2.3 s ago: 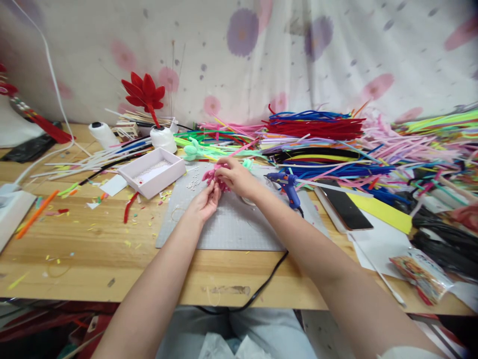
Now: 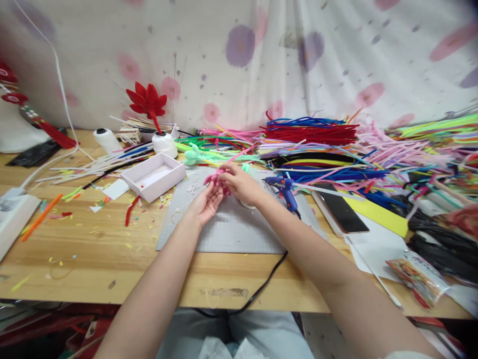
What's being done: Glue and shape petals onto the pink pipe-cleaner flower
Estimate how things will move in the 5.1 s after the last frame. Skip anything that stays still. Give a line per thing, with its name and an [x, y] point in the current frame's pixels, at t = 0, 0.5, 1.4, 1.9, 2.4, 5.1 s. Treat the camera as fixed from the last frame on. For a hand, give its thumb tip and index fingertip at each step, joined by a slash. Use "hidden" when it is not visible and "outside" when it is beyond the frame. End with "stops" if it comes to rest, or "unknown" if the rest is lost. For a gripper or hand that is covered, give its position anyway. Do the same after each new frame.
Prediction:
pink pipe-cleaner flower: [217, 182] [218, 182] [227, 183] [227, 179] [225, 179] [224, 174]
left hand: [213, 183]/[220, 181] [214, 182]/[221, 183] [214, 181]/[216, 170] [218, 175]/[228, 172] [228, 175]/[239, 167] [173, 180]/[176, 174]
right hand: [223, 183]/[216, 181] [223, 182]/[215, 181] [239, 182]/[242, 165] [242, 152]/[246, 152] [239, 154]/[243, 154] [232, 165]/[235, 158]

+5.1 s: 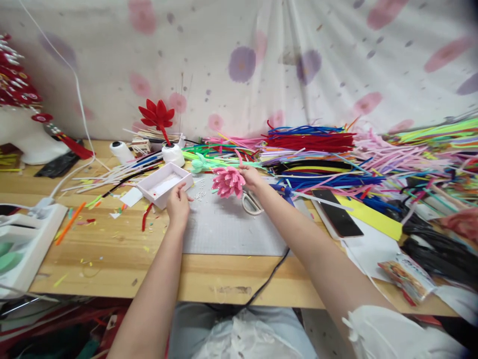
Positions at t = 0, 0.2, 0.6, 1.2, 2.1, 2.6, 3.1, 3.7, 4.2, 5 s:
pink pipe-cleaner flower: [229, 182] [222, 189] [227, 193] [227, 192] [231, 197] stops
blue hot glue gun: [285, 190] [285, 190] [285, 190] [285, 190] [285, 190] [286, 195] [283, 193] [287, 194] [277, 192] [254, 204]
left hand: [183, 189]/[185, 183] [184, 191]/[184, 184] [194, 202]/[196, 198] [198, 199]/[199, 199] [196, 199]/[196, 198] [195, 195]/[195, 196] [194, 197]/[194, 199] [200, 211]/[199, 211] [225, 202]/[222, 205] [220, 204]/[222, 207]
right hand: [236, 173]/[239, 166] [235, 176]/[236, 169] [235, 182]/[236, 172] [234, 180]/[232, 175] [260, 203]/[259, 206] [285, 205]/[295, 208] [276, 197]/[279, 196] [277, 196]/[277, 200] [268, 199]/[265, 200] [245, 211]/[251, 217]

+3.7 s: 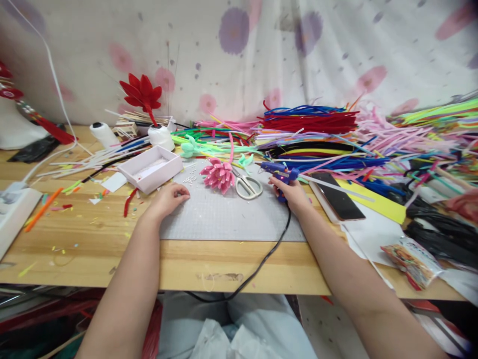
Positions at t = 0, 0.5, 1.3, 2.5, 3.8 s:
blue hot glue gun: [282, 176] [270, 171] [245, 186] [241, 185] [241, 185]
left hand: [188, 197]/[187, 196] [213, 184]/[210, 188] [209, 187]/[210, 190] [207, 184]/[206, 187] [206, 186]/[207, 187]
right hand: [271, 178]/[271, 183] [260, 178]/[257, 181] [236, 194]/[243, 200] [231, 193]/[235, 195] [232, 193]/[235, 195]

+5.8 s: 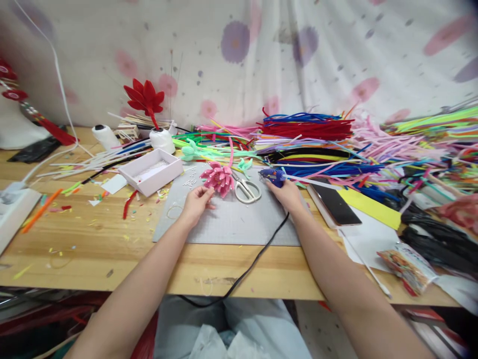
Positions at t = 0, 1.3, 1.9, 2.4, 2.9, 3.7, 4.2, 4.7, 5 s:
left hand: [218, 189]/[212, 195] [225, 187]/[224, 193] [224, 186]/[223, 193] [224, 186]/[223, 192] [225, 185]/[223, 192] [221, 186]/[224, 191] [221, 187]/[225, 190] [174, 174]/[180, 183] [191, 191]/[189, 188]

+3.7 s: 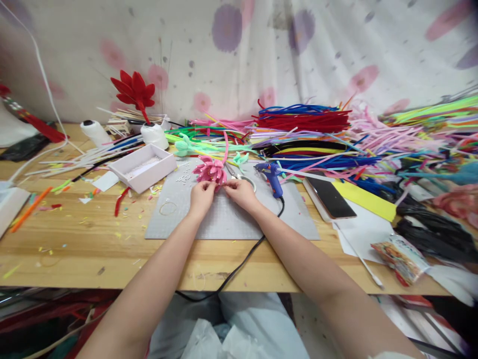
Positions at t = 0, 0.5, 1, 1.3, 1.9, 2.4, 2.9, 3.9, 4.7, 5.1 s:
blue hot glue gun: [272, 175] [272, 175] [272, 175] [272, 175] [271, 172] [283, 165] [245, 173] [240, 181] [234, 181] [229, 181]
left hand: [215, 182]/[218, 187] [214, 183]/[219, 185] [166, 170]/[173, 179] [184, 187]/[182, 184] [188, 185]/[189, 186] [193, 179]/[194, 183] [202, 189]/[204, 186] [199, 186]/[200, 183] stops
right hand: [225, 187]/[219, 188] [224, 188]/[218, 187] [238, 193]/[236, 194] [258, 192]/[257, 194] [263, 180]/[269, 178] [274, 170]/[273, 171] [240, 183]/[238, 189] [233, 188]/[237, 194] [226, 188]/[231, 194] [223, 189]/[224, 192]

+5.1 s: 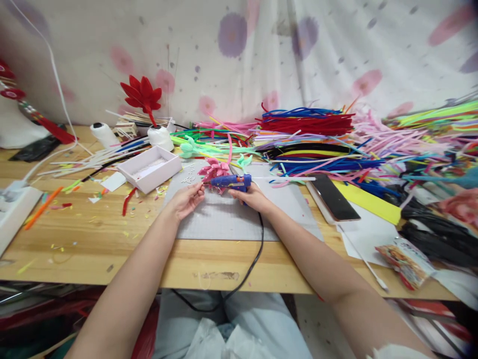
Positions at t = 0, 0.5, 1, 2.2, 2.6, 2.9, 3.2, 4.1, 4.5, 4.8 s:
blue hot glue gun: [234, 182] [234, 183] [234, 183] [289, 161] [282, 171] [273, 174] stops
left hand: [202, 185]/[203, 185] [202, 185]/[203, 185] [202, 185]/[204, 186] [203, 187]/[205, 186] [211, 193]/[210, 196] [209, 185]/[207, 187] [212, 185]/[212, 186] stops
right hand: [228, 191]/[229, 193] [227, 192]/[228, 191] [228, 192]/[228, 193] [282, 164]/[278, 171] [272, 174]/[274, 180] [263, 185]/[271, 181] [260, 195]/[269, 195] [222, 197]/[217, 190] stops

